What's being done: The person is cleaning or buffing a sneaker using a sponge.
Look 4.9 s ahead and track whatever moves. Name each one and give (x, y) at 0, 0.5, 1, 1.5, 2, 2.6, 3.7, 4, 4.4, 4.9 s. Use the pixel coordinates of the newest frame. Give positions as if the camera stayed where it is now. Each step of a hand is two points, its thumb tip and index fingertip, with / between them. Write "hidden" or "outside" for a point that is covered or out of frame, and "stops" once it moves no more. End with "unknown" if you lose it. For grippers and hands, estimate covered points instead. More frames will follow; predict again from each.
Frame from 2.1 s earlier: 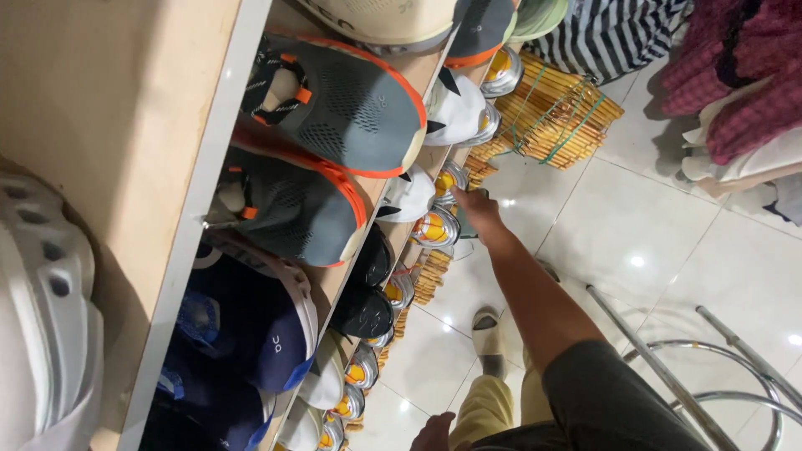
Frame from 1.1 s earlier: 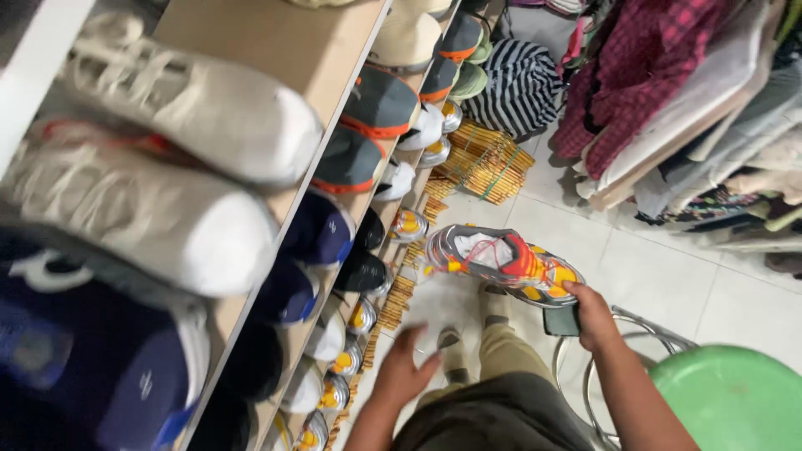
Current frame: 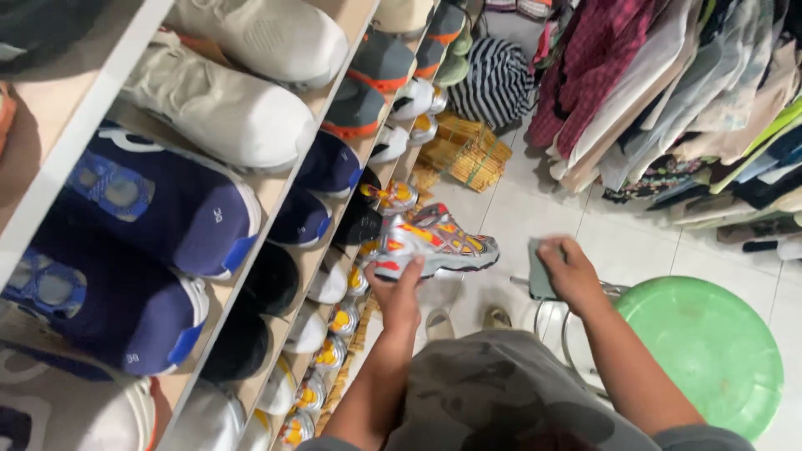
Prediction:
silver, yellow and red sneaker: (435, 246) (439, 254) (456, 261) (457, 259) (456, 251) (444, 251) (438, 241) (450, 252) (447, 245) (472, 256)
gray-green sponge: (543, 271) (544, 254) (535, 247) (541, 237) (564, 243) (563, 251) (552, 269) (543, 309) (516, 291) (534, 293)
left hand: (414, 257)/(384, 253) (449, 276)/(402, 256) (477, 292)/(435, 257) (444, 284)/(408, 266) (436, 279)/(404, 268) (399, 275)/(376, 262) (416, 244)/(413, 219) (404, 244)/(439, 220) (450, 250)/(441, 229) (457, 275)/(462, 250)
right hand: (541, 242)/(535, 259) (529, 237)/(549, 220) (520, 224)/(531, 208) (521, 235)/(542, 207) (535, 240)/(553, 213) (562, 224)/(566, 225) (527, 257)/(555, 236) (515, 284)/(495, 274) (496, 292)/(512, 259) (515, 255)/(519, 246)

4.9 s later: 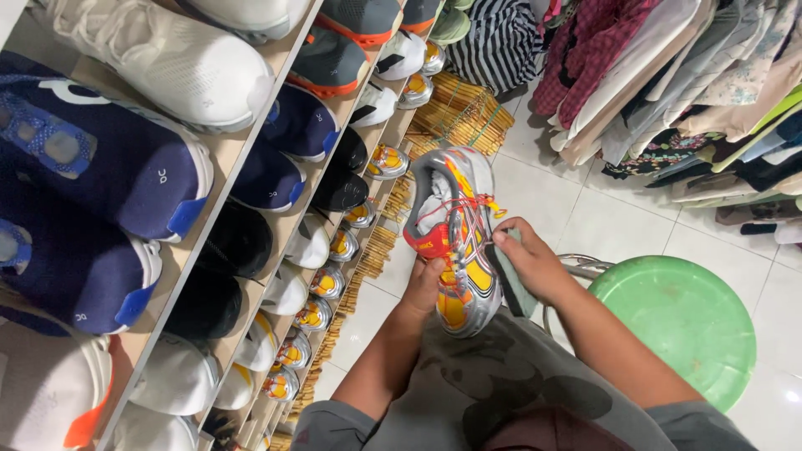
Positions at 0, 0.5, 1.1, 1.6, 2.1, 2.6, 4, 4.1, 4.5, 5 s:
silver, yellow and red sneaker: (455, 238) (454, 243) (459, 254) (455, 254) (453, 254) (454, 259) (451, 258) (447, 261) (440, 258) (466, 268)
gray-green sponge: (514, 278) (485, 269) (531, 182) (491, 251) (550, 193) (520, 221) (536, 219) (552, 199) (518, 250) (528, 256)
left hand: (438, 257)/(446, 231) (449, 262)/(441, 226) (446, 270)/(449, 239) (446, 272)/(451, 241) (438, 270)/(449, 245) (441, 280)/(446, 241) (452, 288)/(431, 248) (446, 288)/(432, 252) (430, 272)/(437, 253) (446, 270)/(469, 265)
right hand: (498, 239)/(503, 231) (470, 284)/(490, 238) (509, 194)/(527, 166) (500, 216)/(522, 181) (515, 236)/(522, 205) (513, 225)/(520, 193) (524, 236)/(520, 204) (535, 195)/(557, 164) (514, 210)/(535, 183) (531, 223)/(521, 217)

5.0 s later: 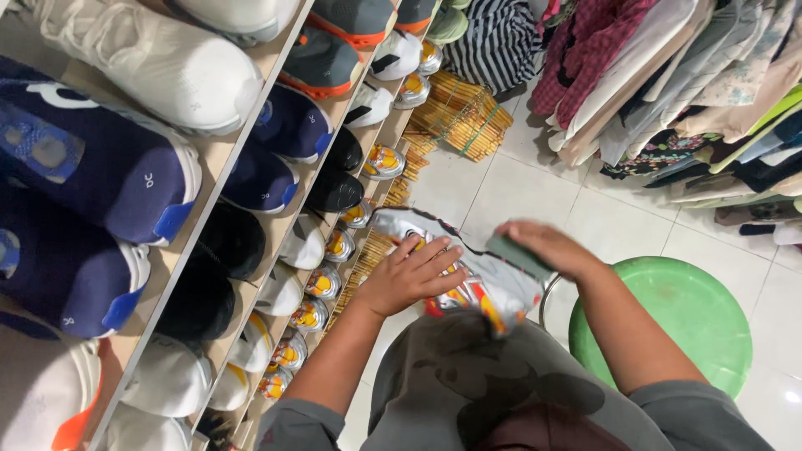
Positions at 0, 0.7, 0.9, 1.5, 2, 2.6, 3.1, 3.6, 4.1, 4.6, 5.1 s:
silver, yellow and red sneaker: (459, 269) (475, 260) (499, 237) (474, 200) (451, 218) (440, 237) (439, 244) (439, 246) (452, 232) (449, 246) (439, 243)
gray-green sponge: (521, 256) (514, 257) (510, 253) (495, 239) (471, 236) (528, 189) (519, 198) (533, 222) (512, 248) (545, 202) (490, 227)
left hand: (438, 272)/(461, 266) (441, 277)/(441, 257) (444, 283)/(438, 251) (445, 256)/(419, 232) (426, 256)/(403, 242) (420, 268)/(394, 253) (416, 280)/(390, 257) (410, 290)/(382, 259) (378, 264)/(349, 228) (384, 290)/(403, 258) (407, 296)/(387, 250)
right hand: (524, 222)/(514, 216) (517, 308)/(498, 271) (519, 299)/(496, 263) (472, 256)/(477, 219) (470, 253)/(466, 218) (517, 182)/(533, 153) (519, 183)/(535, 153) (527, 195)/(518, 191) (513, 214)/(516, 206) (524, 216)/(535, 191) (497, 218)/(515, 181)

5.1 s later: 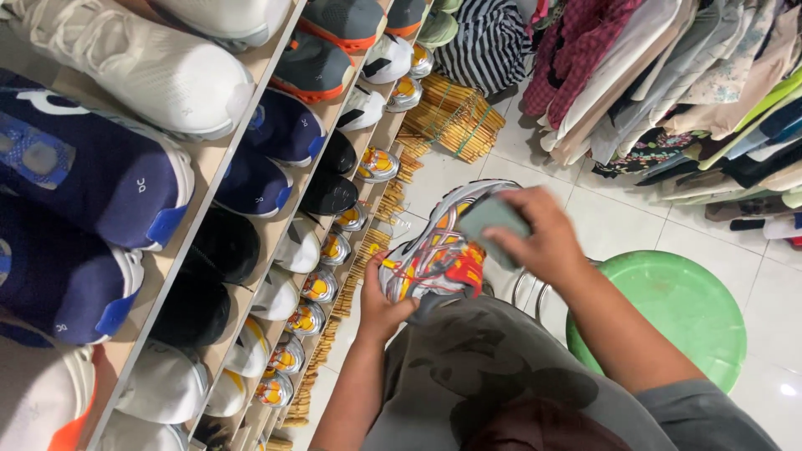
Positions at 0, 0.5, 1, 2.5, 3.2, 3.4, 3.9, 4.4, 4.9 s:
silver, yellow and red sneaker: (442, 246) (450, 247) (440, 254) (395, 246) (468, 196) (491, 170) (469, 147) (447, 156) (421, 149)
gray-green sponge: (494, 229) (536, 179) (491, 200) (511, 200) (553, 231) (565, 211) (505, 200) (474, 212) (442, 201)
left hand: (411, 299)/(391, 253) (428, 300)/(389, 260) (427, 298)/(393, 253) (370, 299)/(353, 260) (411, 230)/(414, 212) (427, 194)/(428, 190) (444, 255)/(432, 251) (449, 255)/(440, 254) (444, 250)/(435, 250)
right hand: (500, 220)/(518, 184) (516, 182)/(535, 156) (491, 193)/(509, 163) (505, 189)/(522, 174) (520, 198)/(514, 199) (542, 178)/(535, 181) (501, 169)/(502, 175) (470, 182)/(470, 188) (429, 169)/(430, 181)

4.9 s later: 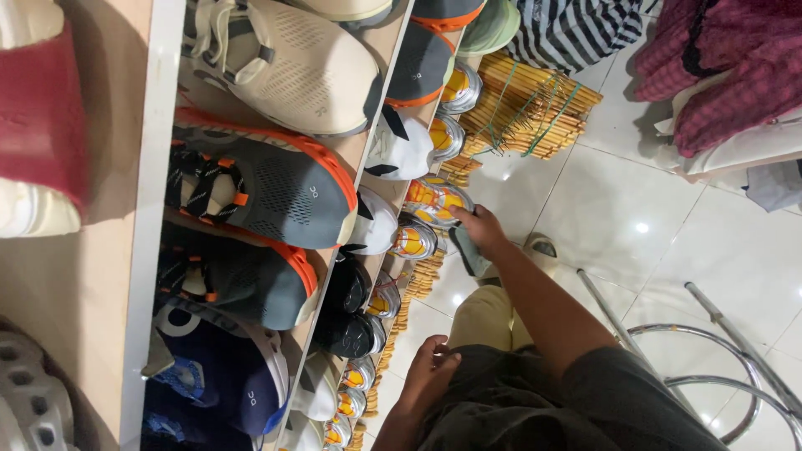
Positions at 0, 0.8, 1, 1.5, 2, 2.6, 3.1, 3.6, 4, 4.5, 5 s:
silver, yellow and red sneaker: (436, 202) (420, 228) stops
silver and yellow sneaker with tags: (445, 137) (440, 155) (443, 164) (540, 237) outside (539, 387) outside (539, 428) (546, 419) (494, 386) (507, 384)
gray-green sponge: (469, 249) (460, 204) (459, 211) (605, 302) (733, 386) (678, 305) (580, 331) outside (756, 309) (623, 308) (473, 407)
left hand: (459, 354)/(451, 338) (459, 359)/(454, 341) (450, 364)/(447, 349) (478, 355)/(471, 331) (469, 422)/(453, 296) (490, 328)/(466, 288) (489, 368)/(468, 312) (466, 353)/(447, 299) (457, 339)/(457, 299) (442, 330)/(431, 292) (445, 333)/(435, 301)
right hand: (453, 207)/(457, 212) (448, 155)/(465, 160) (451, 168)/(460, 173) (602, 257)/(597, 264) (732, 330)/(709, 309) (763, 249)/(699, 247) (554, 373)/(572, 337) (776, 312)/outside (722, 306)/(768, 250) (610, 321)/(636, 290) (561, 409)/(525, 360)

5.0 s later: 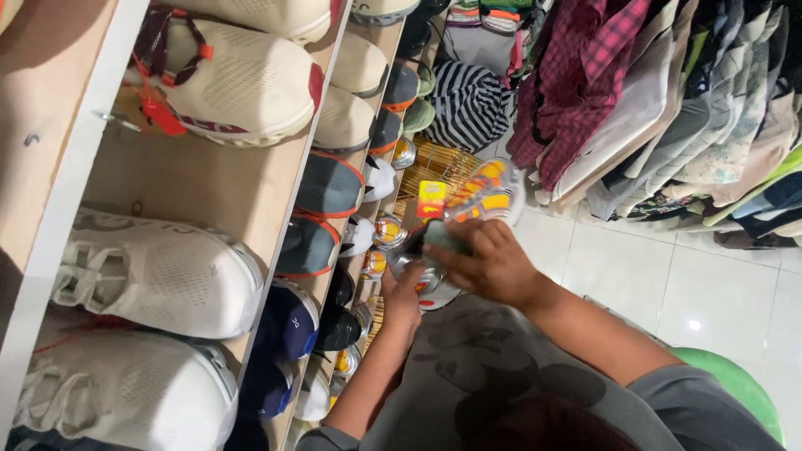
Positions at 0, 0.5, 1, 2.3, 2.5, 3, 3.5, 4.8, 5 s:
silver and yellow sneaker with tags: (461, 223) (463, 216) (449, 226) (458, 237) (460, 240) (484, 252) (472, 263) (453, 242) (442, 246)
gray-green sponge: (444, 243) (484, 232) (534, 199) (495, 230) (569, 190) (578, 200) (597, 198) (568, 176) (504, 216)
left hand: (418, 260)/(408, 246) (410, 243)/(418, 235) (396, 253)/(409, 248) (403, 274)/(401, 250) (398, 278)/(397, 249) (394, 287)/(396, 250) (395, 311)/(415, 282) (414, 315)/(391, 265) (417, 311)/(393, 264)
right hand: (490, 223)/(469, 206) (481, 260)/(475, 250) (502, 232)/(510, 219) (512, 240)/(518, 210) (554, 198)/(563, 173) (563, 208)/(555, 177) (572, 221)/(589, 187) (537, 201)/(550, 164) (501, 239)/(495, 205)

